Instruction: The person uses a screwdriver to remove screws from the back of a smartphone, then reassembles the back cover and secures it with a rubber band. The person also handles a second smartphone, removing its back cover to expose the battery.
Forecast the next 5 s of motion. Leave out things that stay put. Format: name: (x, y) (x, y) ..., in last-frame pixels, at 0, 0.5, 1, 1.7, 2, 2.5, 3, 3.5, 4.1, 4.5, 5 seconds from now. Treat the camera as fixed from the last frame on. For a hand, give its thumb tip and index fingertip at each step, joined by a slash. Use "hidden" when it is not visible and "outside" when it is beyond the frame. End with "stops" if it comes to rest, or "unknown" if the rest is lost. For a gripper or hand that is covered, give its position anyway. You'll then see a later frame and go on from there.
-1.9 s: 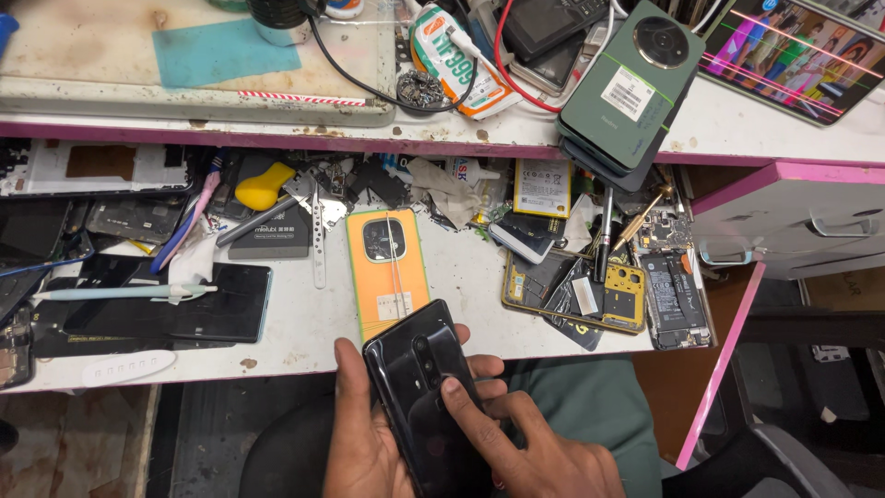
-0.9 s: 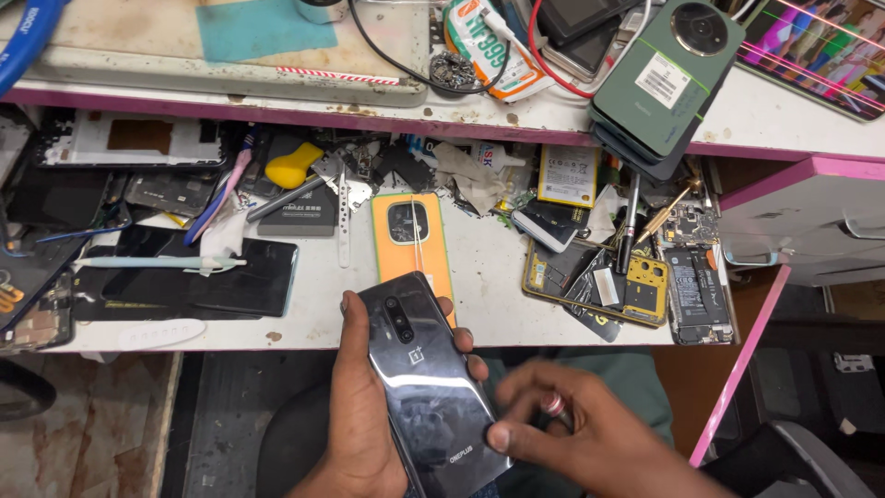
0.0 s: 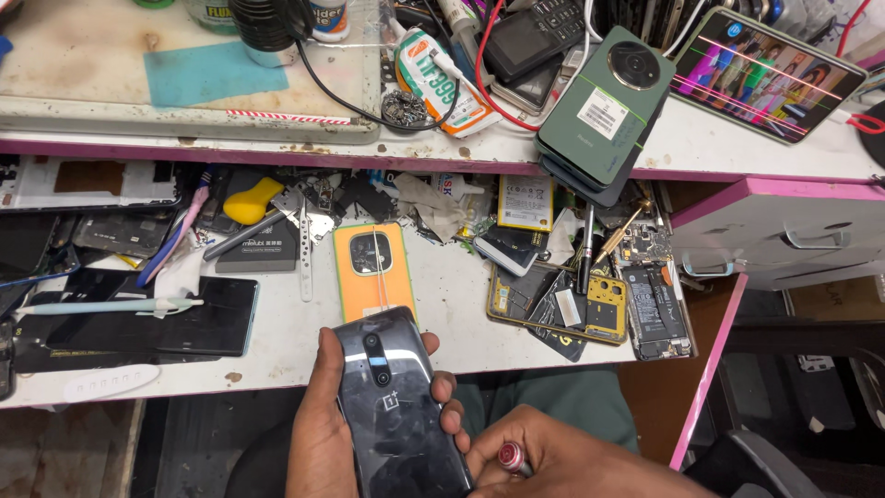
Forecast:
black OnePlus smartphone: (398, 418) (395, 410) (379, 396) (387, 407) (392, 414) (392, 413) (395, 420) (394, 418) (386, 394) (378, 374) (378, 378)
silver screwdriver with red cap: (514, 459) (509, 461) (512, 416) (490, 320) (466, 289) (458, 282) stops
left hand: (316, 329)/(427, 339) (321, 321)/(429, 335) (302, 323)/(405, 323) (323, 328)/(423, 337) (330, 344)/(423, 342) (332, 336)/(425, 344) (335, 338)/(428, 349) (336, 342)/(427, 350) (402, 374)/(440, 360) (438, 401)/(414, 350) (433, 401)/(414, 356)
right hand: outside (468, 497)/outside (466, 440)/(475, 441) (500, 378)/(497, 364) (497, 370)/(467, 336) (496, 286)/(484, 261) (493, 279)/(485, 266) (482, 267)/(476, 247) (493, 345)/(484, 332) (456, 405)/(449, 393) (450, 417)/(443, 406)

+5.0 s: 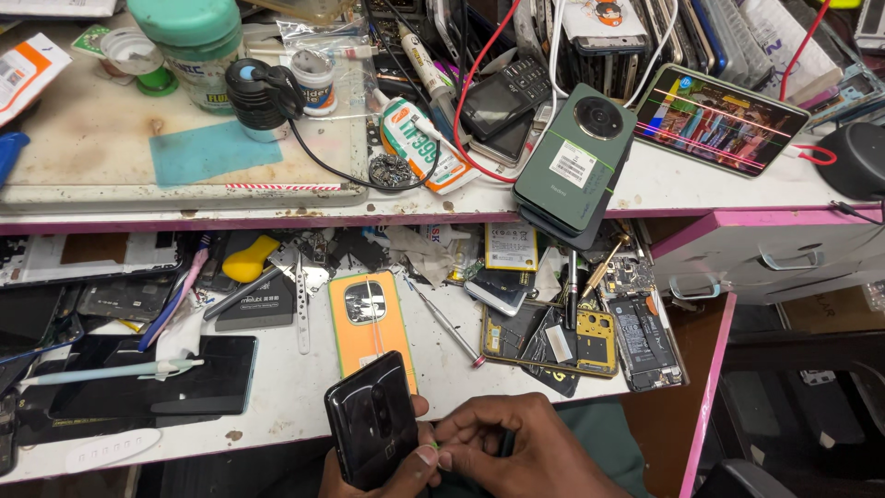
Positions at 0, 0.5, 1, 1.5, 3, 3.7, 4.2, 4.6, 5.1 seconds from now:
black OnePlus smartphone: (375, 422) (379, 427) (386, 433) (378, 424) (354, 414) (404, 449) (447, 462) (458, 477) (467, 463)
green rubber band: (434, 447) (445, 440) (458, 420) (444, 428) (440, 454) (457, 445) (528, 374) (512, 397) (525, 389)
left hand: (429, 441)/(409, 397) (429, 449)/(410, 405) (437, 456)/(425, 415) (430, 446)/(414, 401) (410, 433)/(406, 406) (452, 481)/(449, 426) outside/(494, 469) outside/(510, 473) outside/(513, 453)
right hand: (444, 456)/(437, 446) (459, 424)/(455, 428) (482, 378)/(472, 382) (455, 406)/(448, 417) (469, 471)/(469, 483) (493, 396)/(478, 393) (512, 385)/(489, 351) (492, 422)/(469, 375) (506, 396)/(491, 381)

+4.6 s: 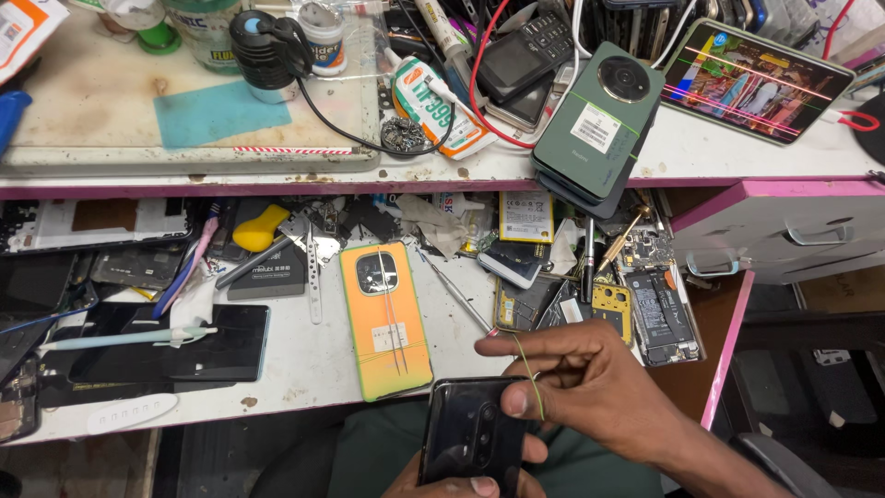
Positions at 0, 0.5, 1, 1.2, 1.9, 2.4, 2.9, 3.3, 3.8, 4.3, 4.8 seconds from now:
black OnePlus smartphone: (472, 451) (481, 438) (467, 413) (467, 417) (496, 459) (482, 424) (374, 354) (413, 373) (416, 376) (519, 456) (465, 414)
green rubber band: (530, 373) (543, 365) (536, 352) (531, 355) (507, 455) (501, 422) (447, 313) (485, 304) (482, 348) (536, 433) (468, 395)
left hand: (488, 487)/(523, 448) (505, 473)/(526, 428) (474, 425)/(465, 385) (470, 432)/(459, 383) (490, 496)/(460, 443) (483, 444)/(457, 372) (372, 328)/(352, 319) (419, 366)/(385, 348) (434, 381)/(394, 363) (512, 486)/(503, 411) (472, 433)/(456, 390)
right hand: (509, 398)/(485, 349) (524, 372)/(507, 356) (514, 352)/(500, 334) (510, 363)/(503, 358) outside/(476, 457) (523, 466)/(525, 465) (715, 302)/(694, 309) (679, 257)/(633, 214) (604, 310)/(530, 276) (533, 410)/(493, 351) (517, 406)/(523, 449)

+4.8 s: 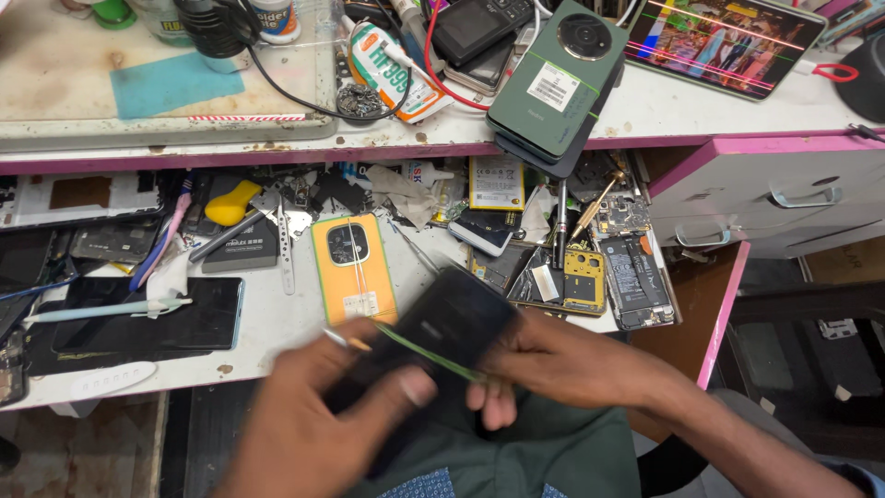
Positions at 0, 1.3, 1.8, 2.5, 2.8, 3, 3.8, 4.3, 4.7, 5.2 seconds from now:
black OnePlus smartphone: (419, 368) (411, 357) (448, 378) (453, 412) (462, 407) (464, 406) (404, 355) stops
green rubber band: (431, 356) (412, 328) (467, 365) (466, 401) (475, 404) (487, 407) (411, 305) (417, 312) (414, 314) (410, 320)
left hand: (424, 384)/(413, 346) (419, 351)/(381, 320) (454, 392)/(443, 300) (437, 439)/(460, 347) (449, 444)/(463, 343) (466, 428)/(466, 349) (402, 336)/(384, 308) (414, 339)/(388, 305) (423, 336)/(390, 299) (413, 350)/(375, 299)
right hand: (477, 363)/(486, 406) (492, 289)/(465, 278) (484, 313)/(473, 324) (468, 369)/(456, 379) (482, 379)/(481, 384) (466, 389)/(480, 390) (479, 321)/(469, 303) (471, 342)/(477, 314) (466, 345)/(475, 335) (464, 342)/(466, 332)

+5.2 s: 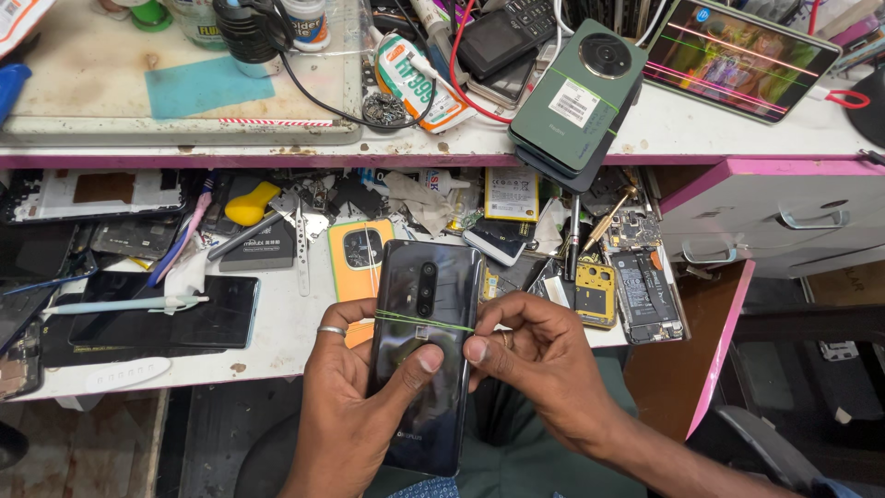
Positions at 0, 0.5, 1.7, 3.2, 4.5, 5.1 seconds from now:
black OnePlus smartphone: (423, 357) (440, 345) (437, 356) (450, 378) (433, 377) (423, 367)
green rubber band: (426, 322) (442, 317) (439, 323) (441, 345) (433, 339) (424, 335)
left hand: (430, 352)/(391, 301) (441, 364)/(401, 302) (387, 345)/(395, 325) (399, 357)/(398, 328) (392, 348)/(386, 337) (405, 342)/(398, 314)
right hand: (479, 346)/(480, 337) (479, 325)/(461, 300) (476, 330)/(453, 300) (481, 343)/(460, 322) (468, 345)/(454, 322) (464, 349)/(447, 327)

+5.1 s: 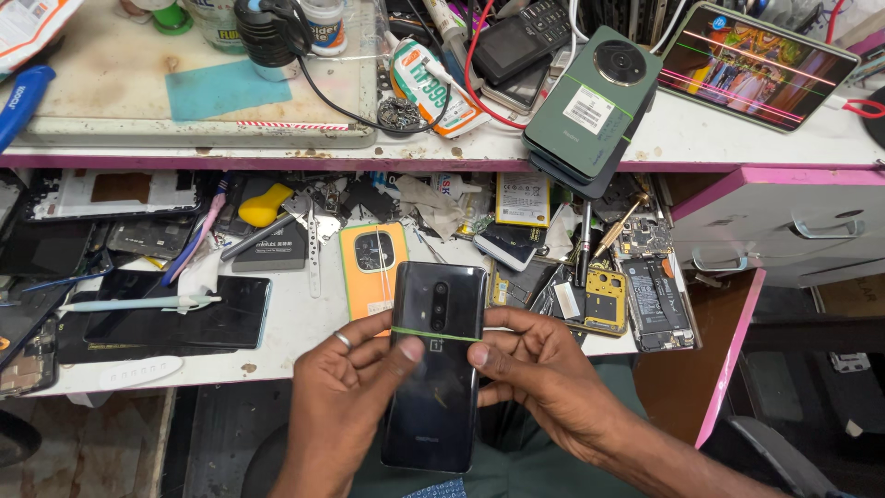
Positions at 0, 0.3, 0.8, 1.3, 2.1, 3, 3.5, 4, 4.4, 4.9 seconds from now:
black OnePlus smartphone: (434, 367) (425, 366) (425, 374) (425, 378) (428, 374) (196, 299) (260, 294) (278, 274) (286, 273) (291, 275)
green rubber band: (436, 335) (430, 329) (435, 337) (432, 339) (437, 336) (193, 247) (253, 256) (277, 243) (287, 244) (292, 244)
left hand: (416, 342)/(410, 314) (415, 347)/(406, 312) (416, 355)/(415, 317) (412, 358)/(408, 325) (418, 353)/(417, 324) (157, 225)/(241, 245) (279, 272)/(261, 289) (284, 260)/(246, 242) (290, 270)/(240, 251) (390, 324)/(368, 298)
right hand: (475, 349)/(458, 327) (482, 342)/(482, 271) (489, 343)/(482, 271) (487, 341)/(476, 275) (486, 335)/(473, 275) (496, 316)/(488, 330) (490, 332)/(480, 341) (467, 357)/(467, 373) (460, 375)/(467, 382) (410, 298)/(437, 296)

